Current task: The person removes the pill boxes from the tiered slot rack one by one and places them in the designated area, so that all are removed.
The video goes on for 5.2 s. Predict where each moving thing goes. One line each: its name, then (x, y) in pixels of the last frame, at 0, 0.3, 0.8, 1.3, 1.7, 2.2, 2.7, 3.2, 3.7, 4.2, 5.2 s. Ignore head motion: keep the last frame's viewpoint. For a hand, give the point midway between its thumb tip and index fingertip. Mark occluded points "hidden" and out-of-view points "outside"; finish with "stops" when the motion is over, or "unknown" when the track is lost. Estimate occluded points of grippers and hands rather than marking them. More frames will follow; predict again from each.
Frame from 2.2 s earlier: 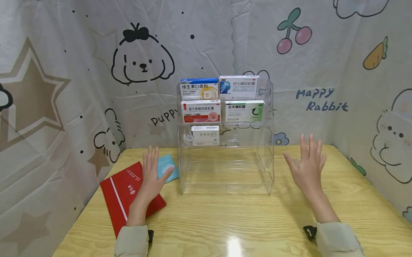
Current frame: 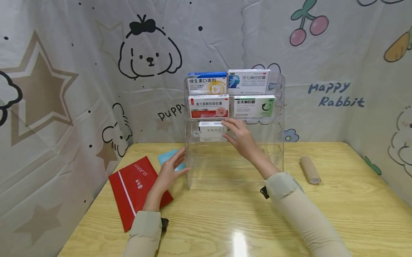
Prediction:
small white pill box: (212, 131) (213, 132) (213, 132) (214, 130) (216, 126) (213, 144) (207, 172) (204, 195) (204, 203) stops
right hand: (221, 128) (221, 129) (221, 129) (223, 128) (226, 126) (227, 145) (220, 171) (215, 191) (215, 196) stops

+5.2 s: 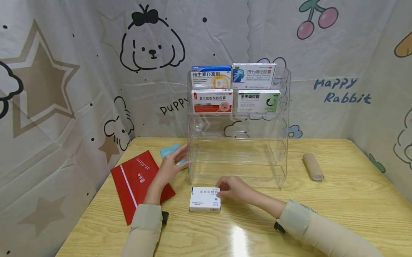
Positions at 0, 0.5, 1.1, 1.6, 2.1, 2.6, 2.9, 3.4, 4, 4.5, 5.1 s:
green and white pill box: (258, 101) (258, 101) (258, 101) (258, 101) (259, 102) (259, 103) (257, 103) (255, 98) (256, 95) (258, 124) (259, 170)
right hand: (216, 191) (217, 187) (236, 142) (257, 108) (267, 96) (268, 98) (267, 99) (266, 93) (270, 93) (272, 122) (273, 168)

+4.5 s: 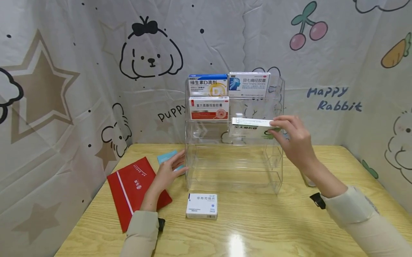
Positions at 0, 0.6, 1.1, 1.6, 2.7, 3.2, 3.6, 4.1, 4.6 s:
green and white pill box: (254, 129) (254, 175) (253, 200) (254, 208) stops
right hand: (267, 127) (269, 172) (265, 196) (264, 202) (261, 197) (259, 198) (259, 199) (259, 189) (251, 159)

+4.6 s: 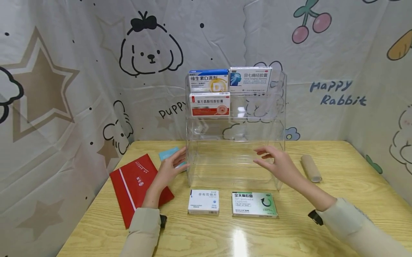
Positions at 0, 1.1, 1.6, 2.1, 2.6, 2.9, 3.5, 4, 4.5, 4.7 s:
red and white pill box: (210, 105) (210, 105) (211, 105) (211, 105) (217, 98) (221, 96) (217, 123) (211, 173) (206, 219) (206, 232)
right hand: (253, 155) (228, 98) (225, 101) (226, 100) (234, 96) (238, 95) (238, 123) (235, 173) (227, 213) (226, 221)

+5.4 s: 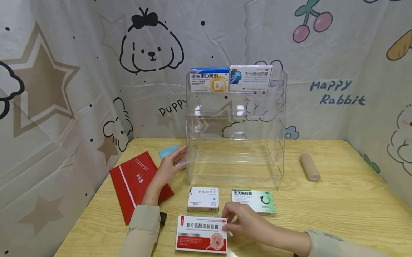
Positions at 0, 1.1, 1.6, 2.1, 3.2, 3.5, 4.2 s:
white pill box with blue head graphic: (250, 79) (250, 79) (250, 79) (250, 79) (251, 79) (252, 78) (256, 65)
right hand: (222, 222) (223, 215) (237, 159) (256, 103) (262, 73) (265, 72) (270, 62)

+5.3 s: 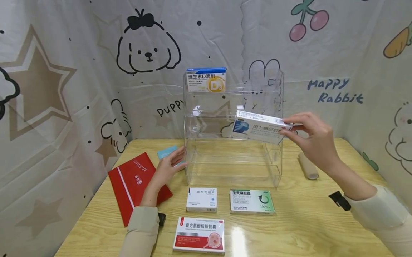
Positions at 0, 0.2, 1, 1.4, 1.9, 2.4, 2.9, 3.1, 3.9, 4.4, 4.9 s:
white pill box with blue head graphic: (261, 127) (261, 147) (260, 221) (263, 232) (263, 233) stops
right hand: (281, 128) (281, 148) (276, 211) (277, 220) (277, 221) (273, 221) (272, 222) (273, 222) (276, 202) (262, 161) (241, 117)

